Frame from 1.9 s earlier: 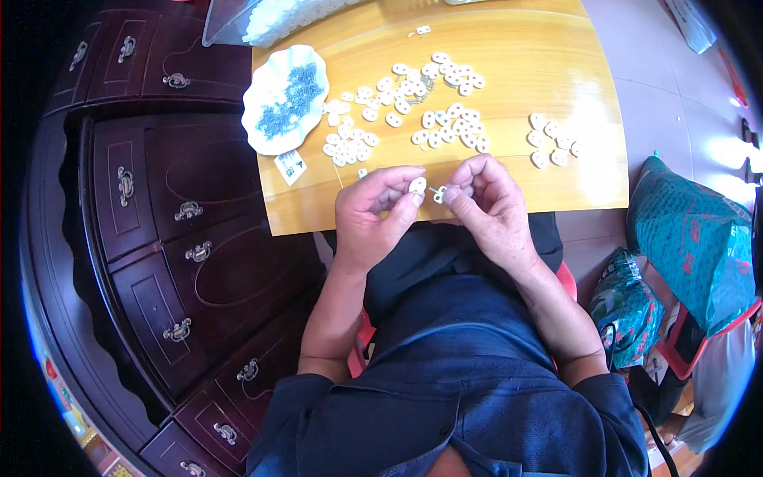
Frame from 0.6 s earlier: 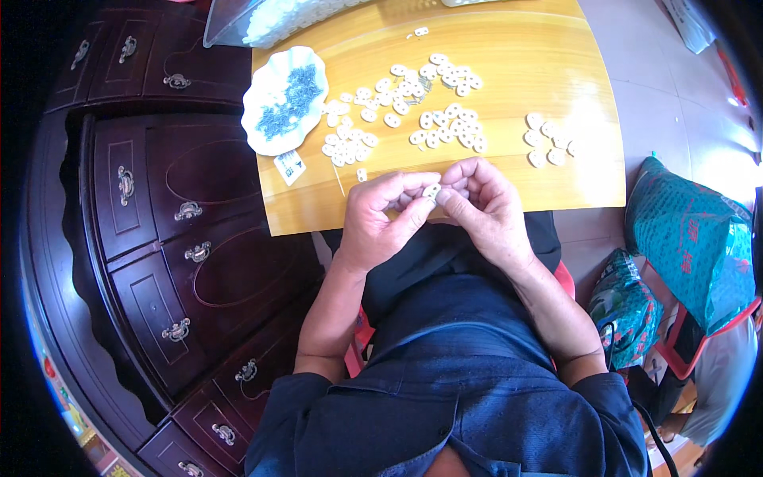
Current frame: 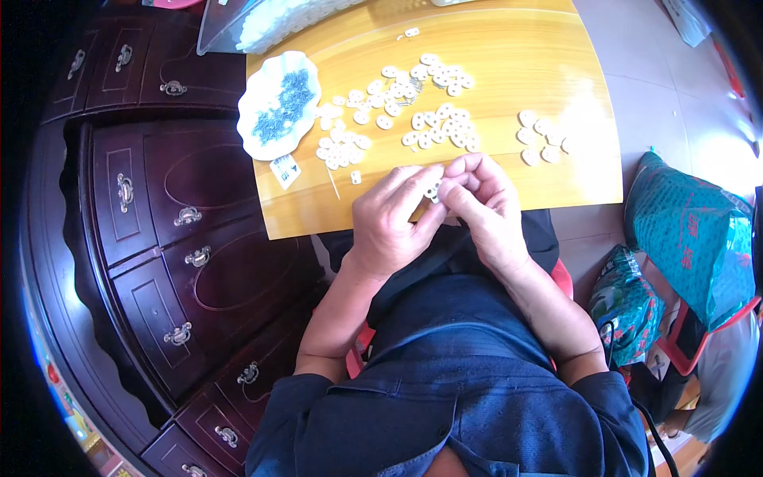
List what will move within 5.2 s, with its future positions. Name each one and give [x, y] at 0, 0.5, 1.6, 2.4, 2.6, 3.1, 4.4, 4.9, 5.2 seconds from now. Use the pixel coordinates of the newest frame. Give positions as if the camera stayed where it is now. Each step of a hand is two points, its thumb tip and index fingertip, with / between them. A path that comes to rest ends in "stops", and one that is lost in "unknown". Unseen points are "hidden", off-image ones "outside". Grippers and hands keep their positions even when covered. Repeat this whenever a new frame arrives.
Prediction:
white oval two-hole cord lock shell: [432, 191] [435, 195] [437, 193] [542, 145] hidden hidden hidden hidden hidden
left hand: [443, 197]/[438, 167] [444, 196]/[444, 175] [437, 202]/[434, 177] [361, 179]/[355, 172] [365, 177]/[359, 174] [438, 193]/[437, 192] [422, 132]/[423, 128] [441, 199]/[444, 193] [437, 205]/[438, 196]
right hand: [448, 183]/[452, 173] [450, 181]/[452, 177] [451, 183]/[455, 179] [534, 142]/[539, 136] [531, 148]/[534, 138] [439, 207]/[448, 187] [461, 185]/[455, 180] [453, 198]/[448, 197] [450, 204]/[451, 204]

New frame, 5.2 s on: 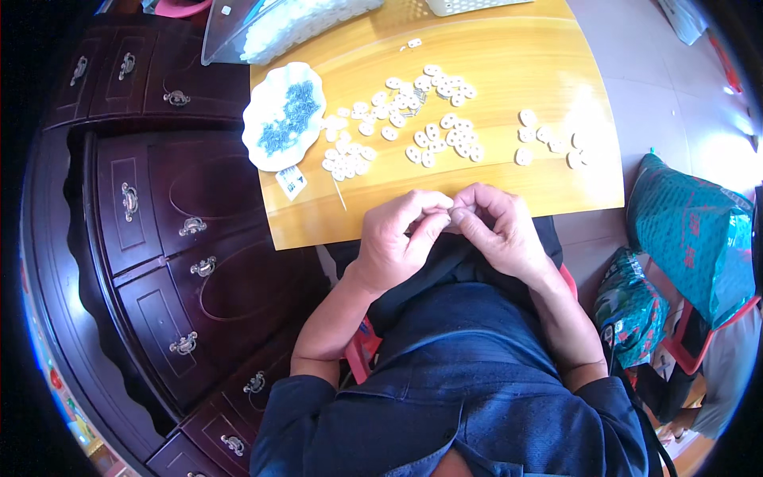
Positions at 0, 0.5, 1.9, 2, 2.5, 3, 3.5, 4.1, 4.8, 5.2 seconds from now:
white oval two-hole cord lock shell: hidden hidden hidden hidden hidden hidden hidden hidden [385, 153] [420, 179]
tiny metal spring: hidden hidden [428, 188] [429, 188] [434, 193] [446, 204] [449, 199] stops
left hand: [443, 215]/[444, 206] [415, 202]/[419, 195] [437, 191]/[436, 172] [438, 191]/[436, 172] [442, 195]/[441, 173] [440, 203]/[439, 176] [340, 140]/[340, 135] [365, 133]/[365, 124] [383, 150]/[389, 151] [414, 183]/[420, 168]
right hand: [455, 213]/[456, 214] [465, 159]/[470, 159] [464, 196]/[464, 185] [464, 197]/[465, 185] [461, 201]/[465, 193] [458, 205]/[469, 201] [460, 202]/[470, 201] stops

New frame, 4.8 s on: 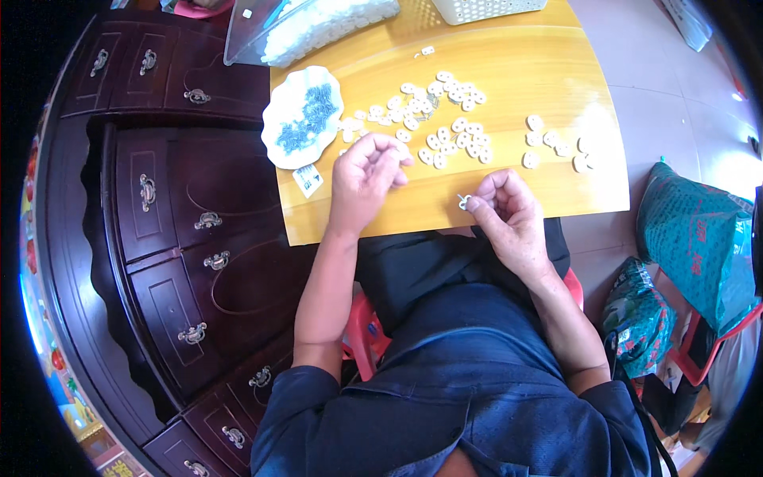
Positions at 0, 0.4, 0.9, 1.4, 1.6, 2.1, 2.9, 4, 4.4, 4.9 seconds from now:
white oval two-hole cord lock shell: [397, 155] [430, 180] [444, 192] [449, 195] [451, 196] [452, 199] [456, 202] [466, 206] stops
left hand: [395, 151]/[401, 153] [424, 184]/[430, 170] [442, 199]/[445, 182] [447, 200]/[450, 187] [448, 204]/[451, 185] [446, 203]/[451, 189] [454, 208]/[457, 196] [472, 214]/[471, 193] [475, 212]/[473, 194] [475, 209]/[473, 188]

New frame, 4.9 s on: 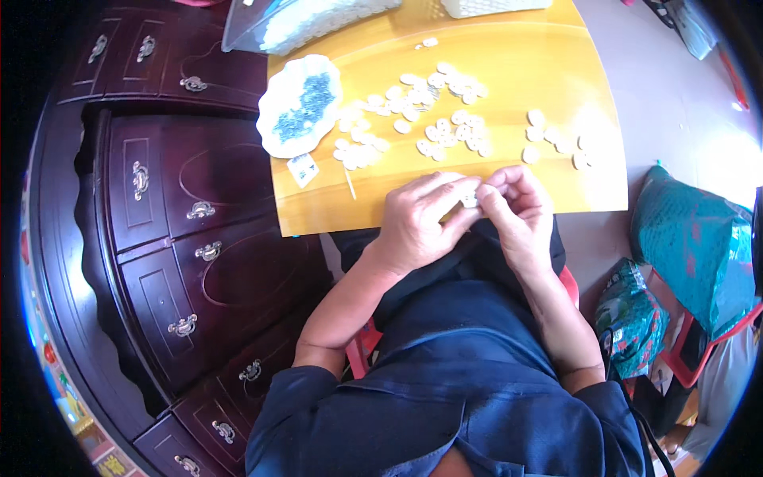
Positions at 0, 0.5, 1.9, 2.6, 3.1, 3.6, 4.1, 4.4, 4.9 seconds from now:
white oval two-hole cord lock shell: [470, 199] [513, 173] [515, 171] [512, 173] [508, 174] [510, 176] [522, 163] [533, 155] hidden
left hand: [476, 203]/[476, 182] [308, 155]/[302, 139] [330, 145]/[326, 129] [394, 135]/[369, 100] [407, 53]/[405, 42] [419, 49]/[415, 53] [308, 147]/[307, 143] [220, 232]/[219, 220] outside
right hand: [485, 189]/[489, 185] [526, 169]/[530, 165] [527, 168]/[532, 164] [524, 168]/[529, 166] [521, 167]/[525, 166] [524, 170]/[527, 166] [539, 160]/[540, 152] [546, 150]/[545, 145] [531, 109]/[531, 111]

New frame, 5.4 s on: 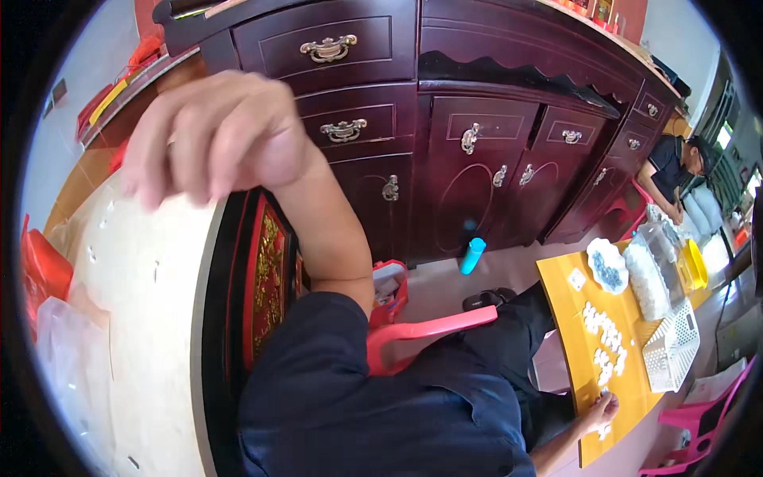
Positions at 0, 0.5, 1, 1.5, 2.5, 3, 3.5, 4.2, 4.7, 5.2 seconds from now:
left hand: [133, 187]/[133, 198] [125, 270]/[114, 289] [588, 262]/[596, 258] [616, 341]/[619, 340] [616, 363]/[615, 364] [615, 365]/[615, 365] [621, 357]/[621, 356] [587, 379]/[594, 380] [582, 369]/[597, 366] [578, 361]/[589, 355]
right hand: [612, 394]/[608, 396] [613, 394]/[610, 395] [601, 394]/[600, 395] [597, 405]/[598, 408] [601, 415]/[606, 417] [604, 409]/[607, 410] [603, 405]/[606, 406] [580, 382]/[576, 383] [581, 376]/[579, 377] [599, 362]/[600, 364]

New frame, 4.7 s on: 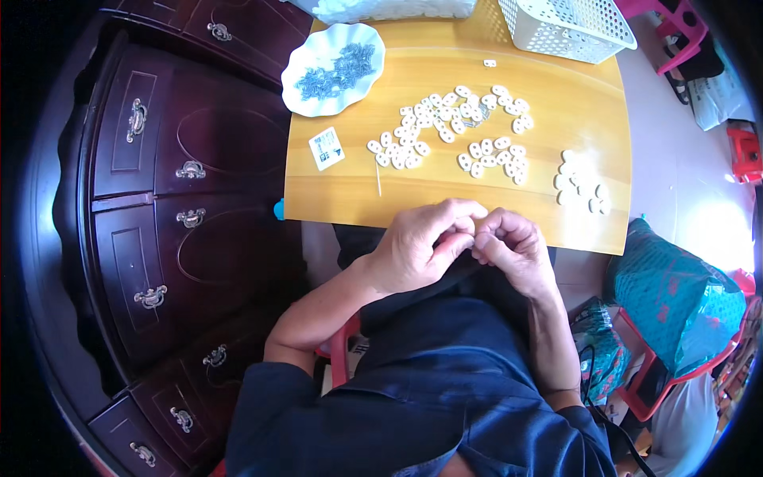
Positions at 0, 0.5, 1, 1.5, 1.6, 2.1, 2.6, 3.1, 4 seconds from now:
white oval two-hole cord lock shell: hidden hidden hidden hidden hidden [466, 108] [483, 151] [499, 194] [495, 195]
left hand: [467, 237]/[479, 212] [450, 227]/[453, 202] [445, 233]/[446, 213] [441, 234]/[446, 213] [441, 233]/[445, 212] [440, 231]/[440, 215] [457, 231]/[459, 226] [464, 219]/[471, 214] [481, 197]/[486, 174]
right hand: [479, 238]/[478, 242] [479, 175]/[484, 176] [483, 120]/[487, 120] [463, 108]/[464, 104] [462, 109]/[463, 106] [469, 112]/[477, 108] [493, 206]/[493, 203] [500, 200]/[499, 191] [502, 198]/[497, 187]

